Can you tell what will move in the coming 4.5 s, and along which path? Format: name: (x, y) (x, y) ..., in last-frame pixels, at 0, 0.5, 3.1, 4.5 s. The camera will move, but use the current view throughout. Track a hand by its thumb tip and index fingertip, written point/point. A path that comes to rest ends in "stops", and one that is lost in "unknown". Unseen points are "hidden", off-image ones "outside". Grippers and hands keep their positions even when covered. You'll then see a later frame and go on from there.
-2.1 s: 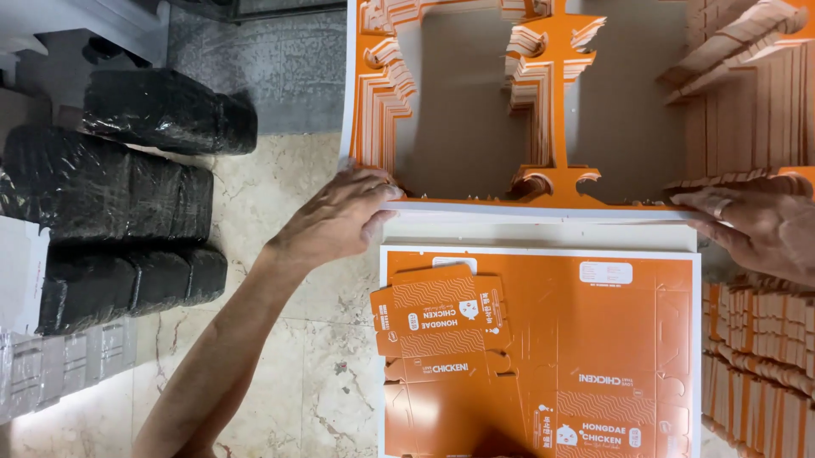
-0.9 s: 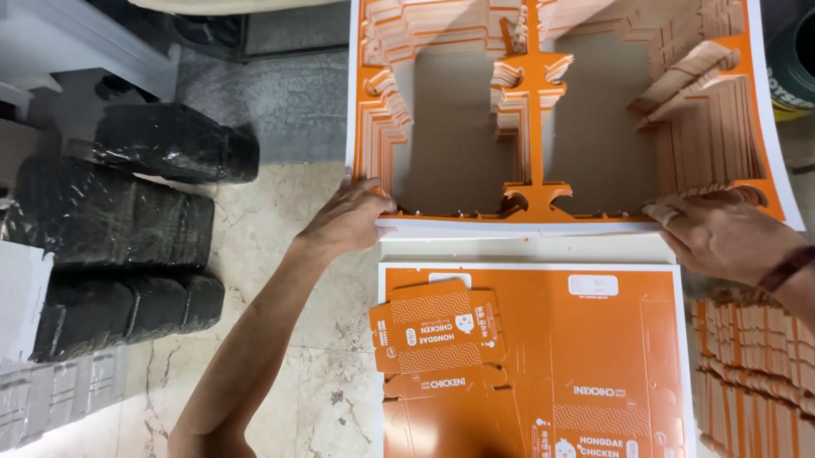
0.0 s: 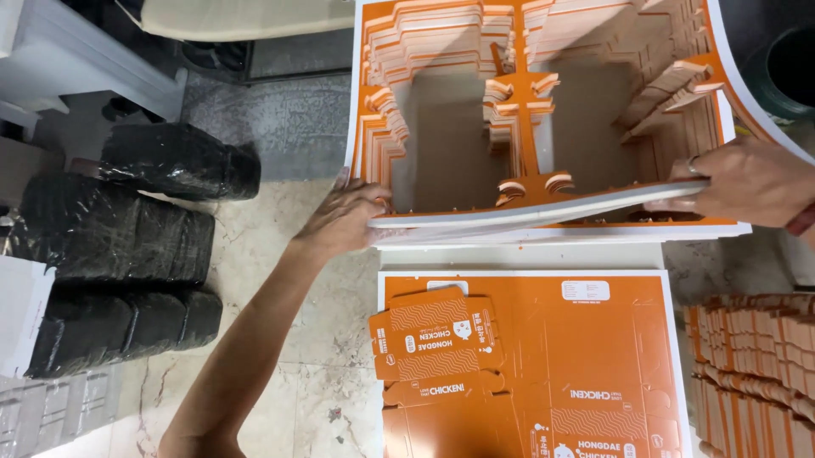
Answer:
bunch of orange cut-out cardboard frames: (523, 92) (520, 103) (530, 100) (529, 109)
left hand: (386, 231)/(384, 216) (396, 245)/(389, 215) (380, 210)/(355, 197) (355, 208)/(344, 187)
right hand: (660, 207)/(686, 192) (643, 241)/(644, 209) unknown

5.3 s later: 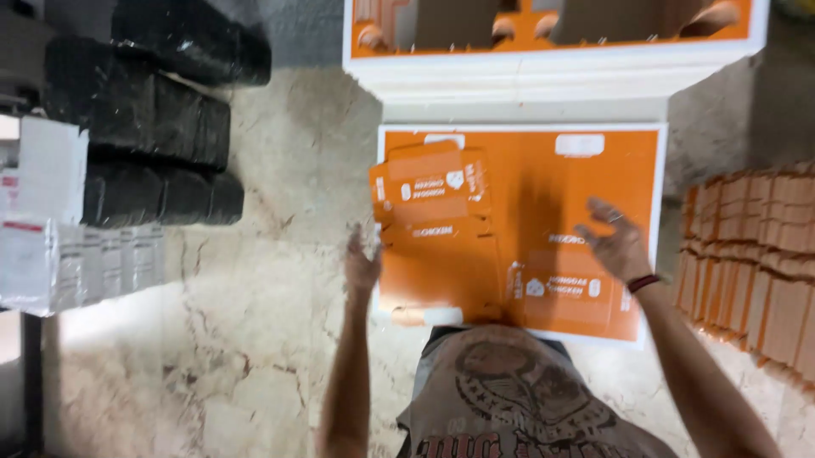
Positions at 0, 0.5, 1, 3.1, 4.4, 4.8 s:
flat orange chicken box blank: (438, 230) (433, 242) (476, 254) outside stops
bunch of orange printed die-cut sheets: (522, 229) (522, 229) (522, 229) (492, 225) (498, 233) (505, 233)
left hand: (379, 239)/(355, 226) (399, 278)/(388, 266) (430, 272)/(431, 274) (431, 256)/(435, 256) (375, 276)/(368, 261) (377, 271)/(368, 258)
right hand: (581, 228)/(595, 198) (487, 279)/(505, 272) (555, 293)/(566, 286) (614, 318)/(619, 320) (620, 306)/(656, 312) (627, 321)/(656, 324)

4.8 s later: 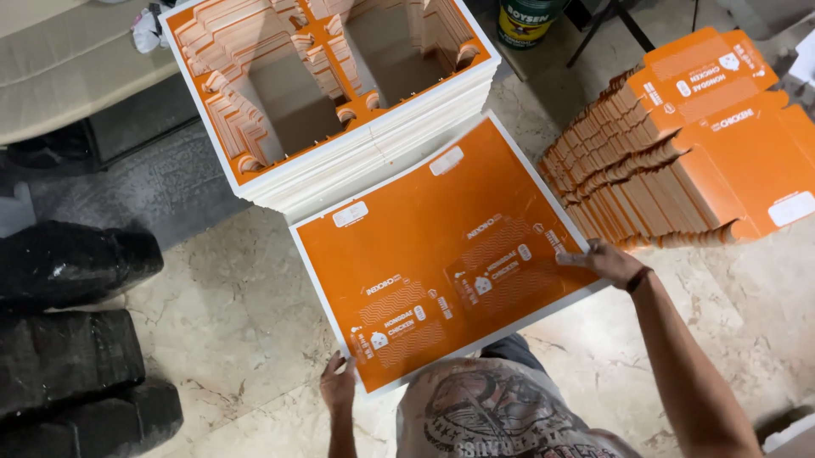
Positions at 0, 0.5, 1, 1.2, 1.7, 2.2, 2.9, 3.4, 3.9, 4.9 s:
bunch of orange printed die-cut sheets: (439, 252) (439, 256) (456, 278) (460, 278) (454, 281) (461, 280) (434, 276) (431, 275) (444, 262) (439, 258)
left hand: (354, 355)/(340, 350) (360, 360)/(345, 356) (402, 412)/(401, 411) (409, 419)/(412, 408) (392, 420)/(392, 404) (197, 397)/(244, 369) (275, 427)/(273, 413) (362, 404)/(345, 400) (543, 314)/(524, 258) (531, 259)/(516, 216)
right hand: (562, 256)/(583, 251) (557, 280)/(555, 284) (584, 279)/(587, 285) (591, 279)/(587, 285) (605, 282)/(598, 276) (702, 179)/(689, 190) (651, 269)/(647, 255) (562, 307)/(561, 314) (532, 318)/(540, 334) (549, 265)/(554, 279)

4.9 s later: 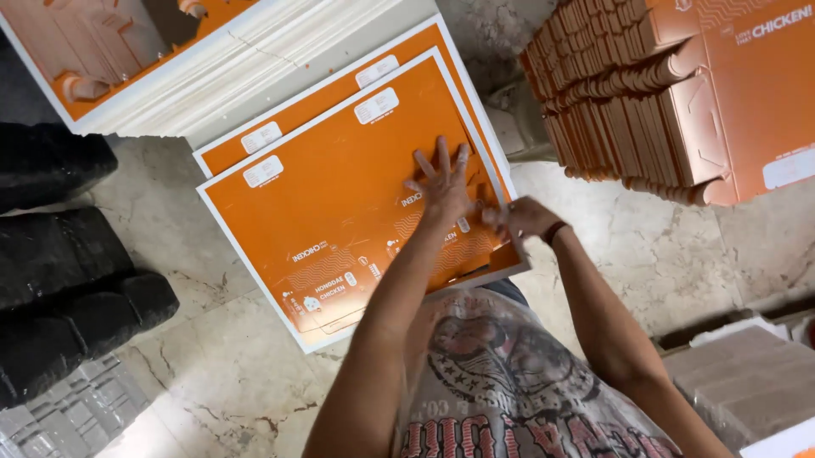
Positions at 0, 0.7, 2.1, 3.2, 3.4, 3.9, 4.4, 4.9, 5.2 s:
bunch of orange printed die-cut sheets: (363, 204) (359, 204) (360, 215) (364, 209) (366, 210) (357, 211) (359, 213) (359, 217) (357, 229)
left hand: (473, 202)/(462, 149) (455, 182)/(433, 129) (398, 257)/(388, 206) (361, 305)/(351, 251) (356, 305)/(349, 252) (365, 285)/(351, 228) (359, 279)/(349, 223) (318, 316)/(303, 256) (312, 315)/(305, 258)
right hand: (487, 217)/(493, 229) (486, 158)/(480, 193) (415, 296)/(415, 302) (374, 305)/(386, 314) (369, 306)/(379, 316) (373, 290)/(378, 294) (367, 298)/(371, 310) (308, 331)/(322, 328) (294, 333)/(297, 348)

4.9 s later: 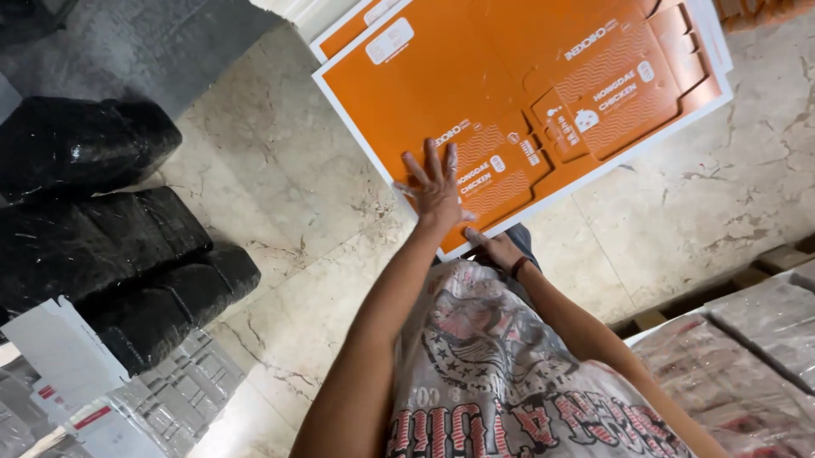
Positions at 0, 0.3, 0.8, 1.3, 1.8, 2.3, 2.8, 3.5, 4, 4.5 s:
bunch of orange printed die-cut sheets: (516, 83) (525, 88) (530, 80) (519, 81) (518, 71) (515, 83) (501, 91) (518, 84) (516, 57) (518, 52)
left hand: (471, 216)/(449, 145) (465, 215)/(454, 145) (441, 203)/(457, 133) (394, 189)/(397, 191) (395, 182)/(424, 185) (390, 178)/(420, 187) (384, 182)/(418, 183) (413, 178)/(379, 163) (502, 100)/(441, 76) (499, 98)/(436, 65)
right hand: (466, 232)/(470, 234) (457, 231)/(457, 252) (439, 244)/(439, 246) (472, 259)/(476, 275) (397, 180)/(436, 184) (412, 183)/(435, 182) (425, 160)/(442, 168) (535, 147)/(554, 143) (522, 113)/(524, 135) (538, 89)/(549, 108)

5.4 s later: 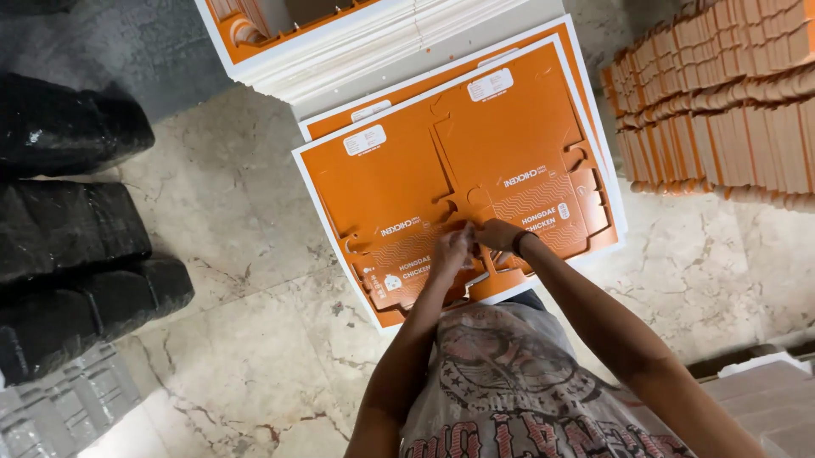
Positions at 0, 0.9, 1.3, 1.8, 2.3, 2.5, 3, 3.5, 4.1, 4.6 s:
flat orange chicken box blank: hidden (520, 167) (524, 158) (554, 96) outside outside outside hidden hidden hidden
left hand: (463, 234)/(470, 236) (479, 214)/(483, 226) (477, 216)/(489, 227) (477, 216)/(486, 229) (473, 218)/(481, 221) (468, 218)/(475, 221) (475, 213)/(483, 221) (464, 212)/(479, 228) (464, 201)/(490, 214) (473, 226)/(475, 236)
right hand: (468, 234)/(477, 240) (459, 120)/(459, 96) (485, 114)/(481, 101) (611, 41)/(560, 67) outside outside (781, 156)/(786, 160) (464, 202)/(490, 220) (483, 208)/(489, 214) (470, 206)/(492, 218)

